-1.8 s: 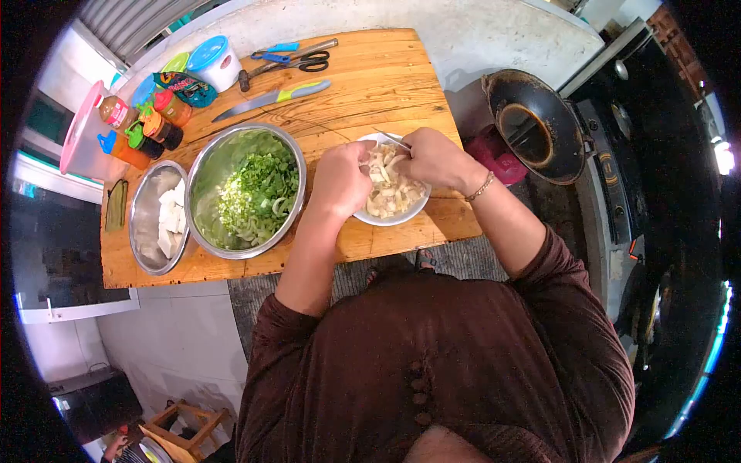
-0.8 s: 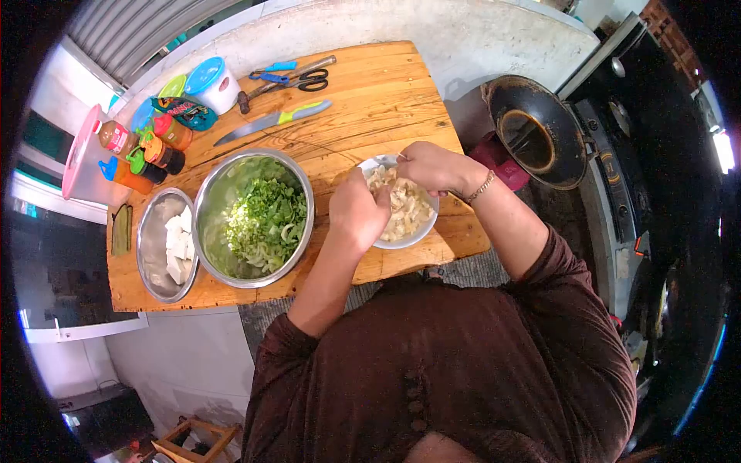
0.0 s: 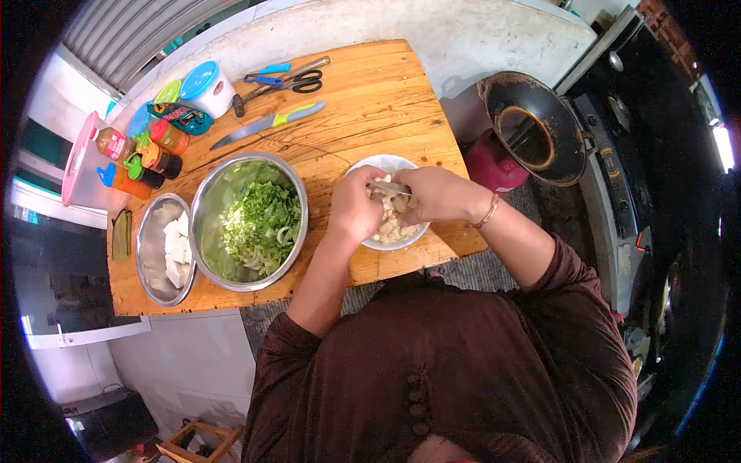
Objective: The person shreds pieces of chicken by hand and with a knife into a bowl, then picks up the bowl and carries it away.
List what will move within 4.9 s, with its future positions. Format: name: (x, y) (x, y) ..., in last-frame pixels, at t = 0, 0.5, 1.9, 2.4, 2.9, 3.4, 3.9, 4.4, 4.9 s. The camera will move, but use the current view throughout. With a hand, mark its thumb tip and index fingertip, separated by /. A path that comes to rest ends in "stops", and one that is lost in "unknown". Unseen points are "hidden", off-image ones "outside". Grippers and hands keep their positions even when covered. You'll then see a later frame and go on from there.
small knife with dark metal handle: (399, 191) (403, 163) (440, 180) (393, 198) (380, 189) (437, 168) hidden hidden hidden
chicken pieces: (388, 197) (389, 192) (386, 185) (393, 212) (378, 201) (379, 195) (382, 187) (380, 193) (371, 201)
left hand: (377, 195)/(379, 179) (381, 201)/(372, 178) (392, 200)/(377, 196) (408, 229)/(386, 230) (407, 215)/(384, 211) (385, 212)/(376, 206) (383, 201)/(369, 193) (375, 206)/(364, 190) (384, 198)/(366, 191)
right hand: (408, 221)/(401, 189) (398, 194)/(397, 181) (399, 182)/(395, 181) (418, 205)/(402, 180) (397, 200)/(382, 182) (398, 194)/(384, 185) (396, 177)/(383, 171) (391, 196)/(389, 181) (380, 181)/(378, 178)

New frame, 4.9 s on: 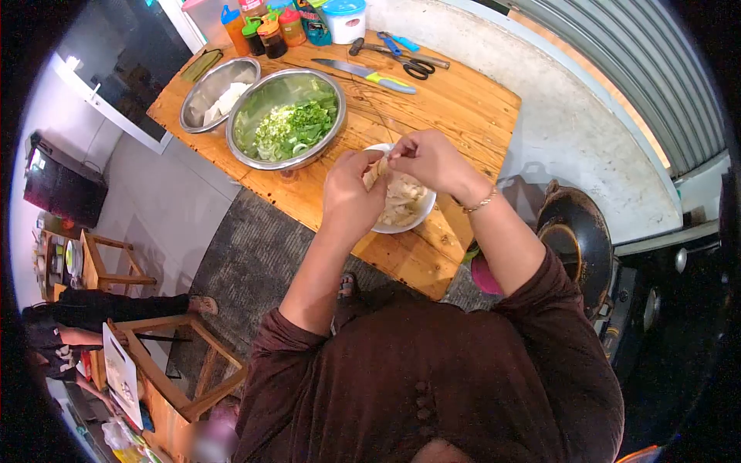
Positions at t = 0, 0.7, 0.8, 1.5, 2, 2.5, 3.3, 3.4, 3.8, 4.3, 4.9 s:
small knife with dark metal handle: hidden (439, 161) (437, 156) (439, 185) (434, 215) (424, 225) (448, 186) (453, 179) (435, 170) (416, 161) (432, 194)
chicken pieces: (376, 171) (396, 165) (394, 163) (386, 166) (399, 173) (398, 166) (395, 191) (395, 191) (391, 184) (391, 170) (388, 172)
left hand: (385, 175)/(377, 159) (397, 181)/(392, 175) (397, 178)/(392, 173) (393, 175)/(392, 173) (388, 175)/(390, 176) (392, 172)/(391, 173) (377, 175)/(379, 161) (373, 192)/(367, 174) (376, 209)/(370, 190) (382, 192)/(383, 159) (386, 180)/(398, 161)
right hand: (395, 164)/(397, 162) (402, 166)/(403, 162) (402, 167)/(403, 163) (400, 167)/(398, 160) (406, 180)/(397, 169) (406, 173)/(397, 168) (419, 154)/(411, 170) (420, 180)/(422, 182) (394, 213)/(407, 180) (395, 182)/(402, 166) (402, 189)/(409, 187)

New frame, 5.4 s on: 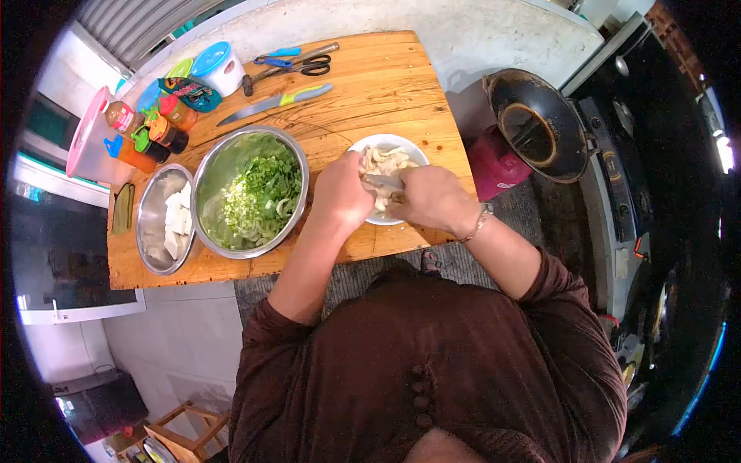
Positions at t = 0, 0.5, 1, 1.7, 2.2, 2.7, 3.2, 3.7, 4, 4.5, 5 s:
small knife with dark metal handle: (391, 183) (384, 163) (410, 151) (416, 160) (416, 163) (433, 155) (431, 163) (418, 192) (417, 190) (420, 185) (441, 175)
chicken pieces: (382, 185) (371, 180) (386, 158) (385, 166) (388, 170) (392, 169) (391, 171) (390, 162) (392, 162) (384, 171) (396, 177)
left hand: (370, 191)/(358, 160) (355, 189)/(345, 165) (390, 177)/(376, 160) (372, 173)/(365, 158) (379, 176)/(373, 165) (390, 181)/(385, 168) (392, 175)/(382, 157) (384, 169)/(371, 147) (389, 171)/(371, 142) (386, 176)/(363, 146) (376, 169)/(376, 140)
right hand: (400, 210)/(411, 188) (394, 187)/(398, 166) (379, 166)/(383, 146) (409, 170)/(419, 166) (408, 177)/(414, 172) (403, 166)/(396, 160) (391, 175)/(396, 165) (397, 175)/(393, 171) (399, 178)/(398, 171) (402, 149)/(398, 165) (398, 165)/(415, 170)

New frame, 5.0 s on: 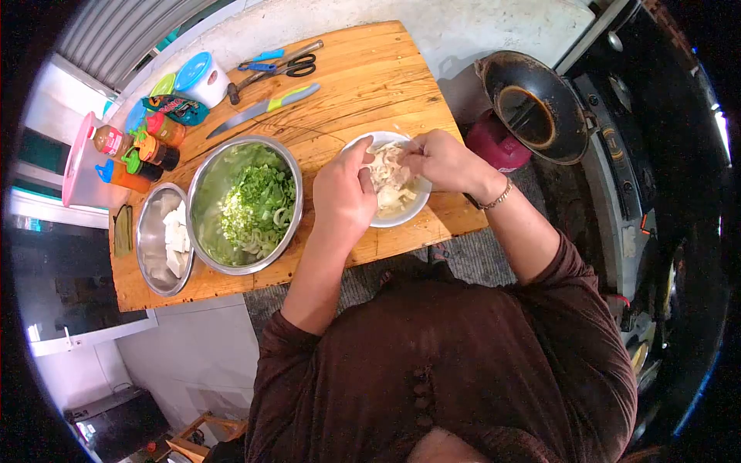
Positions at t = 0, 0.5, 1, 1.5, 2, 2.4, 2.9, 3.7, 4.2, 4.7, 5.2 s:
white bowl of chicken: (387, 181) (388, 180) (387, 180) (384, 180) (392, 176) (392, 176) (392, 176) (378, 180) (396, 186) (386, 210) (393, 219)
small knife with dark metal handle: (440, 171) (455, 199) (423, 152) (402, 150) (440, 146) (426, 120) (401, 137) (431, 108) (455, 121) (401, 131) (385, 134)
chicken pieces: (390, 179) (390, 179) (390, 179) (390, 179) (390, 179) (390, 179) (390, 179) (389, 175) (407, 183) (393, 208) (400, 219)
left hand: (371, 172)/(368, 140) (387, 171)/(389, 146) (379, 192)/(376, 172) (397, 206)/(378, 198) (388, 179)/(387, 177) (387, 168)/(382, 152) (376, 202)/(348, 193) (383, 210)/(366, 196) (392, 219)/(378, 200) (368, 248)/(360, 224) (363, 247)/(362, 224)
right hand: (394, 165)/(413, 168) (420, 180)/(421, 186) (424, 159)/(425, 150) (408, 151)/(407, 148) (408, 148)/(403, 146) (409, 121)/(412, 123) (392, 145)/(406, 136) (411, 115)/(413, 111) (441, 136)/(433, 137) (354, 128)/(371, 114) (435, 126)/(420, 145)

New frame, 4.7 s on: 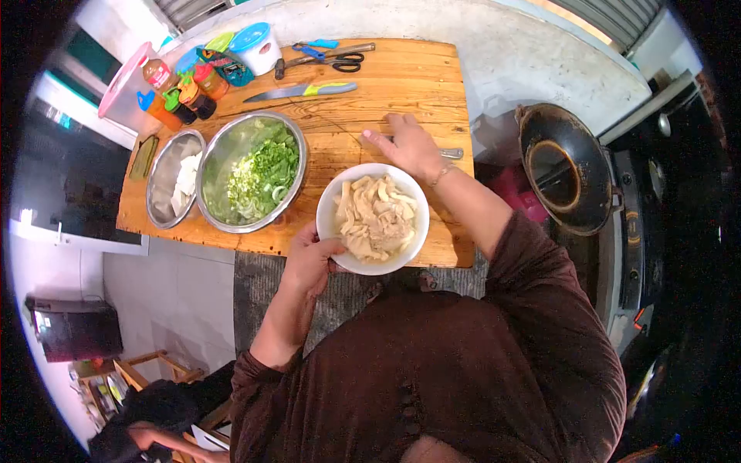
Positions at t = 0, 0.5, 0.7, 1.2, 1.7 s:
white bowl of chicken: (373, 219) (375, 229) (423, 247) (513, 343) (508, 367)
small knife with dark metal handle: (415, 150) (393, 148) stops
chicken pieces: (374, 218) (375, 230) (430, 252) (528, 358) (521, 382)
left hand: (342, 247)/(344, 223) (337, 245)/(345, 224) (384, 254)/(396, 234) (501, 341)/(515, 326) (533, 348)/(524, 352)
right hand: (369, 134)/(393, 127) (440, 153)/(425, 168) (493, 235)/(457, 226) (550, 363)/(538, 347) (530, 397)/(526, 379)

